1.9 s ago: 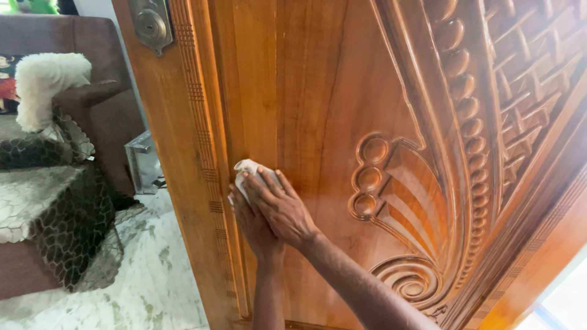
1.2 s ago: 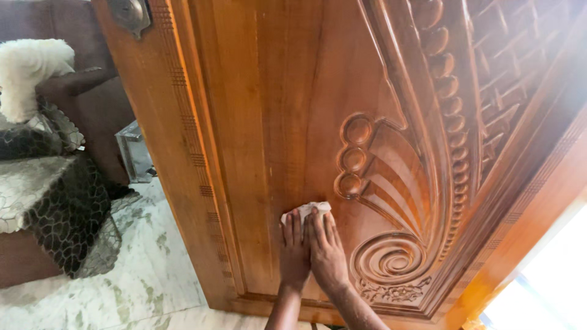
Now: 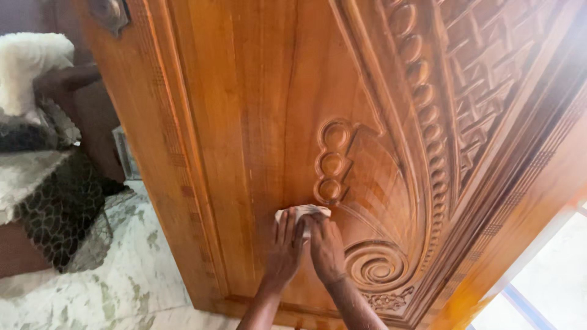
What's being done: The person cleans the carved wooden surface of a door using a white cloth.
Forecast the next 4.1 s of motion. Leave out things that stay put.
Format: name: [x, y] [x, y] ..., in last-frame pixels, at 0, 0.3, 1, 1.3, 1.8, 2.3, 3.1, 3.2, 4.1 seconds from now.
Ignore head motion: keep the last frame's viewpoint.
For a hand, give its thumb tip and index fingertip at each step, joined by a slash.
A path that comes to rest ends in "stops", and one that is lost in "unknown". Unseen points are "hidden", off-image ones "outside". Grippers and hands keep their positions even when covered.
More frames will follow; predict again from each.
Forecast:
white cloth: [304, 216] [271, 154] [347, 78] [318, 33] [211, 39] [212, 50] [388, 85] [395, 105] [434, 71]
left hand: [305, 237]/[299, 218] [279, 182]/[263, 158] [340, 120]/[343, 81] [306, 79]/[312, 39] [225, 84]/[206, 42] [219, 90]/[212, 56] [363, 122]/[388, 89] [371, 139]/[393, 104] [399, 111]/[434, 71]
right hand: [314, 233]/[308, 216] [285, 190]/[275, 161] [344, 125]/[353, 86] [318, 85]/[327, 41] [236, 87]/[217, 46] [236, 100]/[217, 60] [369, 139]/[393, 96] [374, 153]/[400, 111] [441, 124]/[445, 80]

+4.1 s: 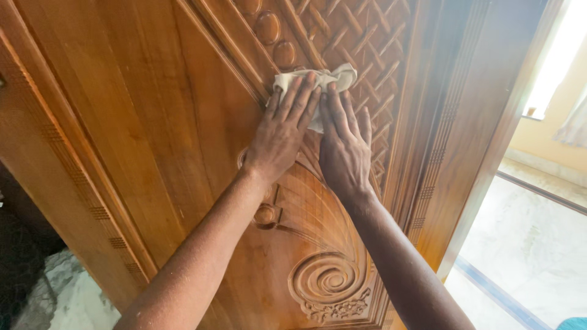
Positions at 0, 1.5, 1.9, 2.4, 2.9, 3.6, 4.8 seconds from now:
white cloth: [317, 86] [368, 248] [321, 212] [302, 197] [338, 248] [313, 250] [327, 280]
left hand: [299, 124]/[316, 86] [351, 263]/[373, 251] [300, 235]/[319, 218] [292, 230]/[304, 208] [330, 278]/[346, 253] [307, 286]/[307, 259] [326, 308]/[333, 284]
right hand: [334, 132]/[326, 94] [376, 256]/[380, 250] [322, 220]/[328, 213] [311, 205]/[313, 197] [352, 252]/[355, 248] [315, 254]/[318, 249] [337, 285]/[343, 288]

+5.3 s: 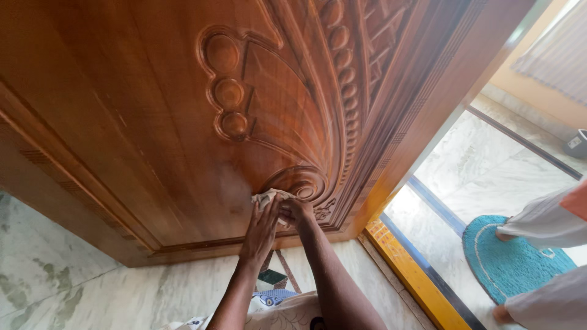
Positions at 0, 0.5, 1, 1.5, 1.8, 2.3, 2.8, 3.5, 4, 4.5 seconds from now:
white cloth: [271, 198] [280, 183] [271, 205] [296, 210] [321, 202] [309, 169] [193, 164] [166, 153] [122, 53] [134, 117]
left hand: [273, 227]/[278, 201] [285, 214]/[288, 184] [273, 231]/[278, 208] [283, 235]/[297, 216] [309, 228]/[320, 211] [298, 211]/[302, 185] [232, 201]/[213, 178] [182, 183]/[162, 164] [163, 115]/[106, 78] [173, 168]/[135, 135]
right hand: [284, 200]/[284, 200] [298, 184]/[296, 183] [282, 206]/[284, 208] [306, 205]/[298, 205] [329, 200]/[329, 199] [314, 172]/[314, 171] [188, 189]/[186, 164] [180, 190]/[163, 167] [142, 106]/[113, 64] [157, 160]/[131, 130]

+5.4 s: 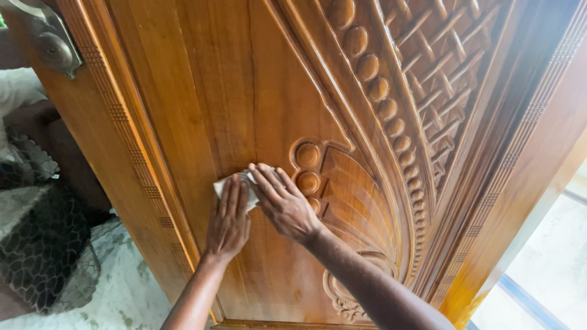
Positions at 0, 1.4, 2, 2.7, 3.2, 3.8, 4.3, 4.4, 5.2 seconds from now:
white cloth: [238, 187] [183, 159] [226, 144] [243, 208] [218, 188] [277, 150] [298, 212] [295, 220] [299, 228]
left hand: [248, 213]/[242, 183] [211, 180]/[181, 157] [239, 169]/[221, 143] [257, 227]/[245, 202] [242, 205]/[215, 187] [283, 173]/[273, 143] [298, 232]/[304, 208] [295, 239]/[298, 215] [296, 245]/[301, 224]
right hand: [262, 206]/[252, 176] [205, 178]/[190, 148] [242, 172]/[234, 138] [265, 225]/[255, 197] [236, 207]/[225, 181] [288, 172]/[289, 140] [319, 233]/[317, 204] [316, 240]/[313, 211] [312, 258]/[309, 232]

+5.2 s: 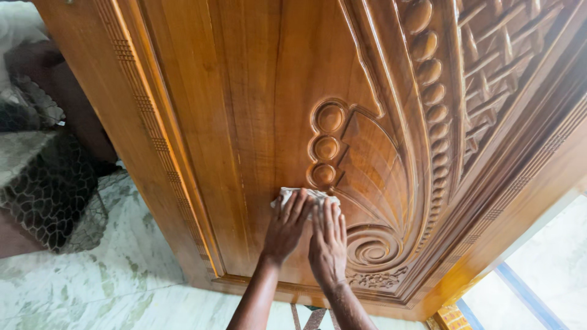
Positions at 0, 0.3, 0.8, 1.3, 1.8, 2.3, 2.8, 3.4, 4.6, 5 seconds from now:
white cloth: [308, 200] [247, 197] [231, 195] [215, 209] [258, 181] [316, 193] [285, 199] [304, 191] [210, 202] [222, 178]
left hand: [303, 216]/[310, 196] [245, 214]/[245, 193] [238, 209]/[225, 189] [226, 218]/[214, 200] [267, 203]/[260, 180] [316, 220]/[318, 196] [283, 220]/[285, 199] [303, 214]/[304, 190] [219, 218]/[208, 200] [234, 198]/[221, 179]
right hand: [320, 231]/[319, 205] [263, 235]/[256, 212] [248, 227]/[239, 201] [231, 238]/[218, 213] [269, 212]/[269, 188] [321, 223]/[326, 199] [295, 230]/[295, 203] [310, 222]/[315, 197] [227, 231]/[210, 206] [237, 211]/[232, 186]

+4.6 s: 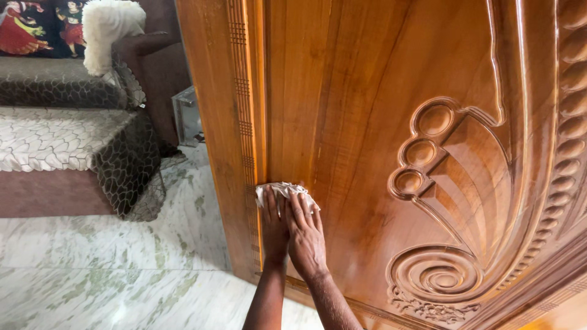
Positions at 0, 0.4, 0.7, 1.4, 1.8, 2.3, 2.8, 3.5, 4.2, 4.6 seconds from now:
white cloth: [285, 194] [302, 172] [288, 162] outside [204, 36] [220, 136] [223, 170] [214, 200] [212, 196] [226, 150]
left hand: [288, 212]/[281, 193] [309, 194]/[301, 174] [281, 187]/[288, 162] [239, 35]/outside [240, 65]/[198, 36] [244, 146]/[226, 134] unknown
right hand: [300, 227]/[288, 198] [315, 207]/[312, 182] [309, 194]/[298, 168] [245, 40]/outside [216, 77]/[197, 40] [230, 161]/[211, 138] [233, 194]/[213, 177] [224, 222]/[208, 206] [228, 219]/[209, 204] [242, 178]/[223, 153]

